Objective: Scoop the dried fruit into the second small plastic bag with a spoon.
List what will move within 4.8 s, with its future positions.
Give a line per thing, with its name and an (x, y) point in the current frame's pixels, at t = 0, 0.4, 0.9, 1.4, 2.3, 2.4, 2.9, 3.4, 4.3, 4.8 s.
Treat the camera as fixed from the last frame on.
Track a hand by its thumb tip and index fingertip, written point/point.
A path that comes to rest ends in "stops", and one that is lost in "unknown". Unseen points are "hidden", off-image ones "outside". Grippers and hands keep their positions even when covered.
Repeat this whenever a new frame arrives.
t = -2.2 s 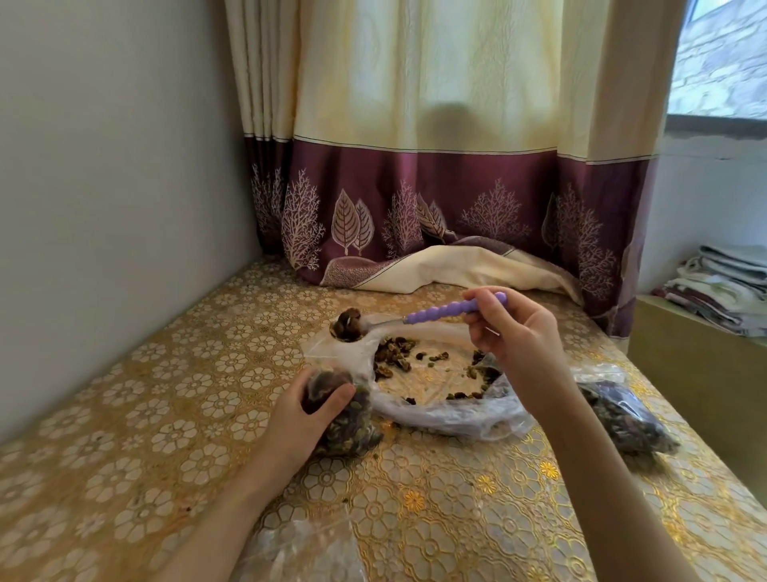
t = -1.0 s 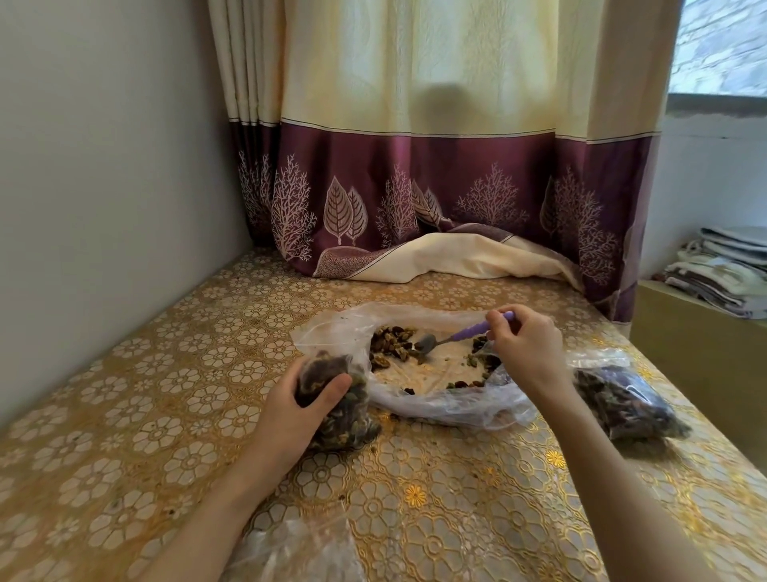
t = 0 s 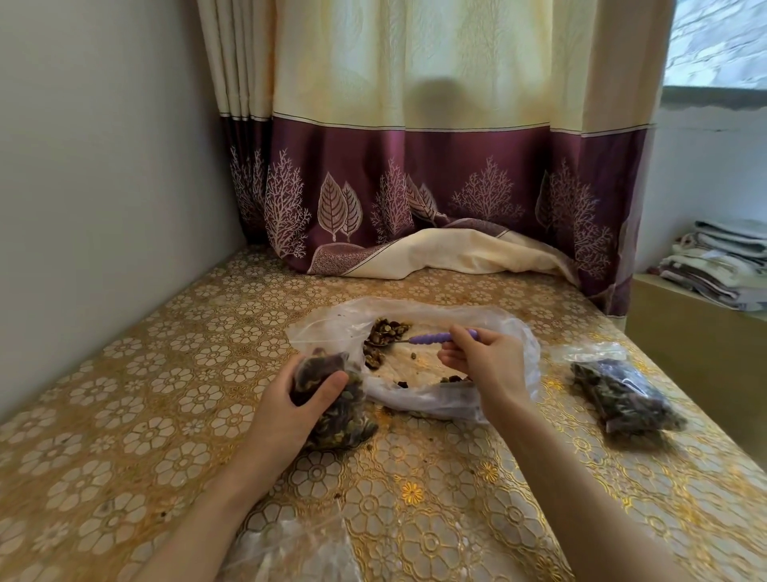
purple-handled metal spoon: (421, 340) (420, 342) (428, 298) (403, 302) (444, 326) (437, 327) (404, 340) (439, 328) (392, 296) (448, 327)
small zip bag of dried fruit: (332, 396) (334, 397) (333, 396) (331, 398) (317, 389) (316, 389) (318, 389) (318, 388) (318, 391) (310, 385)
left hand: (342, 378)/(334, 354) (342, 378)/(333, 357) (342, 375)/(339, 356) (344, 372)/(337, 351) (326, 361)/(315, 352) (328, 363)/(316, 353) (332, 368)/(322, 354) (334, 372)/(319, 343) (336, 368)/(326, 348) (318, 355)/(305, 345)
right hand: (451, 326)/(438, 341) (449, 338)/(427, 352) (481, 287)/(465, 295) (462, 286)/(444, 283) (468, 317)/(457, 319) (458, 319)/(447, 321) (428, 335)/(413, 342) (478, 315)/(466, 321) (456, 283)/(437, 279) (491, 302)/(476, 309)

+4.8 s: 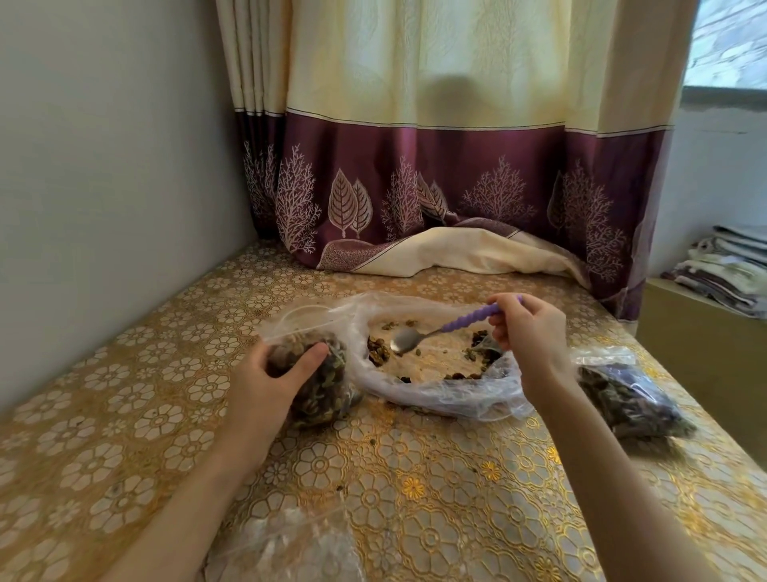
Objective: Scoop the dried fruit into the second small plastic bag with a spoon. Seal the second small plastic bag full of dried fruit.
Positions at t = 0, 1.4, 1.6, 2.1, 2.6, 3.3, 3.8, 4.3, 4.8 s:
purple-handled metal spoon: (454, 325) (447, 299) (420, 288) (400, 298) (400, 294) (442, 305) (483, 312) stops
small zip bag of dried fruit: (315, 377) (315, 393) (315, 393) (314, 395) (314, 393) (321, 376) stops
left hand: (324, 348)/(312, 338) (324, 347)/(324, 330) (331, 357)/(328, 332) (331, 364)/(334, 341) (325, 353)/(331, 339) (247, 284)/(260, 267) (409, 303)/(413, 305) (460, 416)/(478, 409) (440, 344)/(446, 341)
right hand: (499, 301)/(483, 309) (508, 294)/(492, 294) (489, 279)/(471, 279) (470, 285)/(449, 284) (468, 290)/(449, 283) (501, 301)/(486, 297) (533, 314)/(521, 307) stops

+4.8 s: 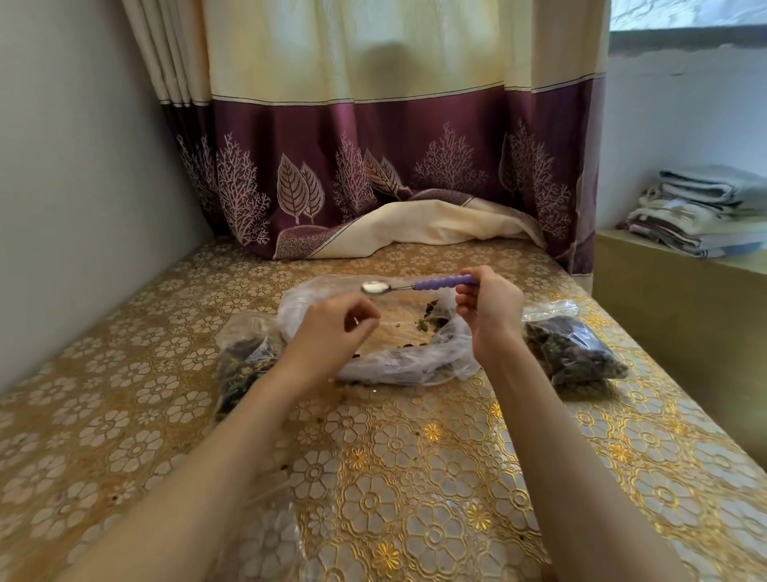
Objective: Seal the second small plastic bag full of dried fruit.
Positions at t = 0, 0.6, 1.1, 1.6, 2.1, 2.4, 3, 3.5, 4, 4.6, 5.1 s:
purple-handled metal spoon: (422, 286) (388, 319) (376, 344) (326, 334) stops
small zip bag of dried fruit: (246, 364) (249, 370) (237, 368) (169, 326) (217, 368) (219, 352) (240, 393) (239, 426) (258, 435) (252, 431) (261, 430)
left hand: (379, 318)/(384, 314) (241, 330)/(220, 338) (232, 321)/(224, 302) (153, 288)/(143, 272) (218, 326)/(231, 304) (248, 346)/(248, 315) (273, 371)/(281, 339) (289, 366)/(300, 351) (277, 355)/(286, 346) (261, 350)/(268, 346) (274, 343)/(285, 343)
right hand: (469, 276)/(458, 278) (439, 302)/(423, 309) (426, 322)/(426, 323) (289, 335)/(283, 324) (249, 367)/(254, 329) (258, 358)/(267, 314) (277, 338)/(272, 334) (305, 353)/(298, 347) (358, 348)/(347, 356) (365, 345)/(356, 348) (355, 350)/(346, 353)

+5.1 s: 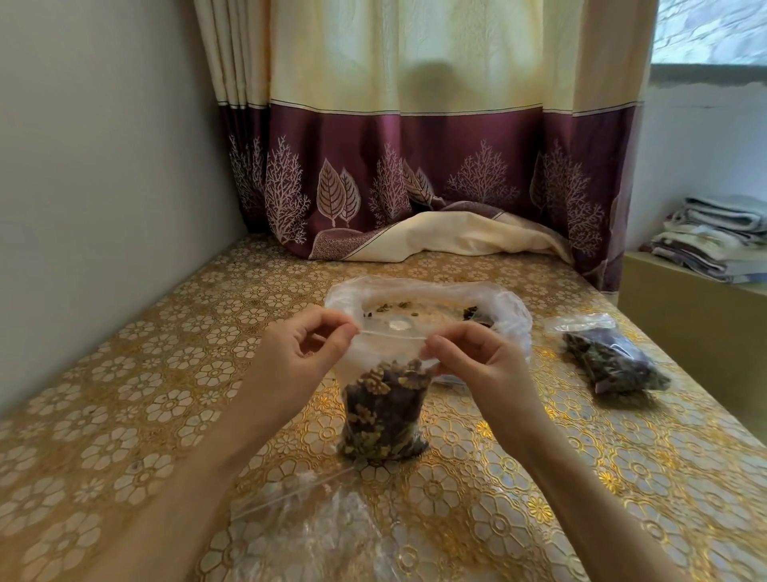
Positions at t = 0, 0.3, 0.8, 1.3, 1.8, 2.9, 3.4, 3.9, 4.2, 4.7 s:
small zip bag of dried fruit: (385, 400) (386, 400) (386, 401) (386, 404) (387, 409) (390, 404) (391, 402) (391, 396) (393, 383) (403, 333)
left hand: (355, 331)/(363, 331) (364, 336)/(363, 339) (375, 341)/(377, 343) (387, 350)/(383, 354) (390, 355)/(402, 356) (362, 353)/(358, 349) (384, 399)/(383, 364) (393, 405)/(391, 377) (391, 380)/(386, 362) (356, 322)/(395, 332)
right hand: (428, 343)/(421, 344) (428, 340)/(423, 344) (417, 345)/(413, 347) (407, 352)/(408, 350) (398, 358)/(396, 354) (429, 341)/(426, 349) (436, 335)/(431, 346) (441, 344)/(444, 358) (454, 322)/(464, 355) (383, 357)/(397, 316)

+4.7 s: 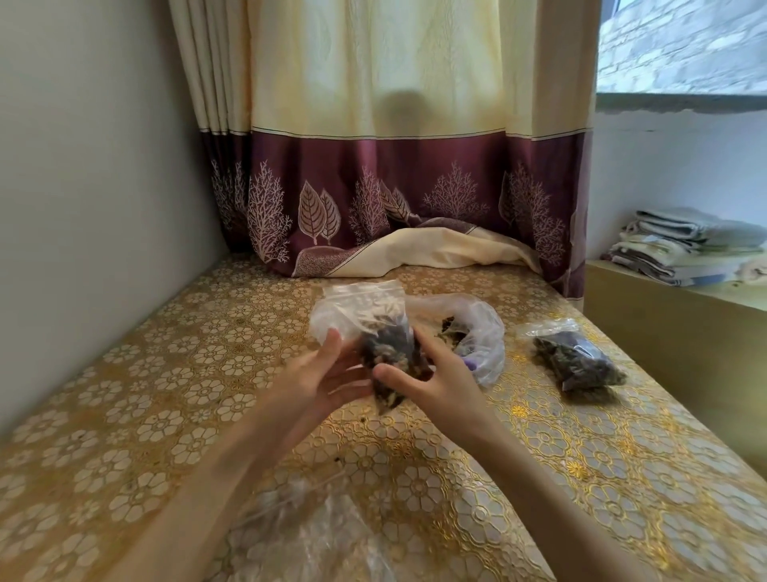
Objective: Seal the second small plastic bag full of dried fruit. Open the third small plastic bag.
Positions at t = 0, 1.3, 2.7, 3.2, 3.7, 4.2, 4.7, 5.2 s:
small zip bag of dried fruit: (386, 342) (610, 346) (626, 354) stops
empty clear zip bag: (314, 534) (314, 534) outside (322, 580) (313, 347) (306, 374) (364, 388) (378, 375)
left hand: (342, 335)/(379, 343) (369, 423)/(372, 422) (325, 489)/(315, 478) (329, 485)/(316, 481) (265, 325)/(258, 327) (244, 334)/(252, 338) (320, 342)/(338, 337) (368, 358)/(366, 320)
right hand: (369, 366)/(380, 328) (611, 338)/(625, 330) (450, 415)/(442, 394) (449, 426)/(449, 418) (447, 428)/(450, 427) (446, 427)/(444, 421) (438, 371)/(437, 383) (373, 352)/(362, 356)

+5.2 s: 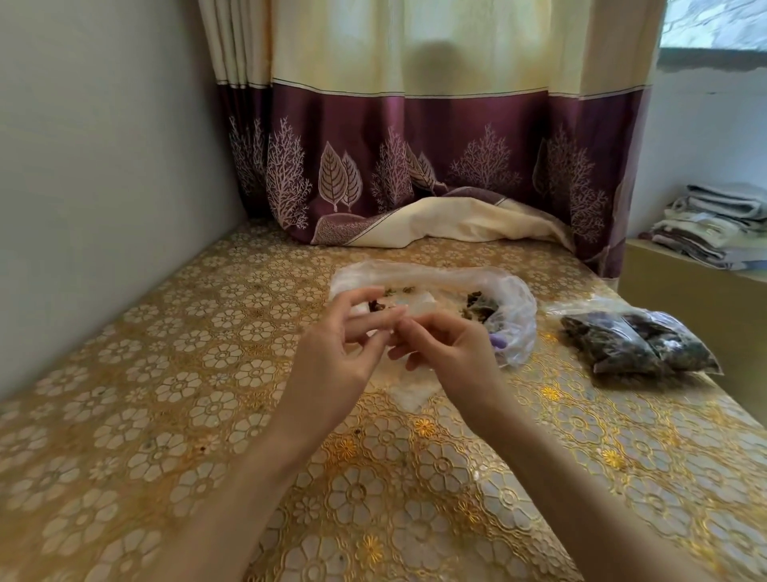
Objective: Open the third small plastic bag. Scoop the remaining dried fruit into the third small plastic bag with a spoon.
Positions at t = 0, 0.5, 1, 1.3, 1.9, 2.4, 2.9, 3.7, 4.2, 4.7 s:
purple-handled metal spoon: (496, 341) (496, 341) (496, 341) (496, 341) hidden hidden hidden hidden (450, 316) (444, 285)
empty clear zip bag: (405, 348) (428, 338) (390, 339) (419, 312) (413, 318) (392, 327) (386, 330) (408, 318) (333, 310) (307, 299)
left hand: (395, 329)/(394, 288) (396, 346)/(406, 338) (362, 314)/(367, 306) (402, 337)/(401, 331) (428, 382)/(379, 250) (341, 320)/(337, 291) (326, 311)/(336, 312) (418, 346)/(407, 304) (360, 299)/(348, 284) (330, 278)/(327, 279)
right hand: (399, 323)/(388, 327) (397, 349)/(394, 359) (403, 347)/(405, 362) (415, 323)/(425, 319) (437, 349)/(410, 333) (453, 325)/(463, 320) (429, 341)/(425, 318) (441, 313)/(440, 301) (482, 334)/(494, 338) (474, 262)/(473, 269)

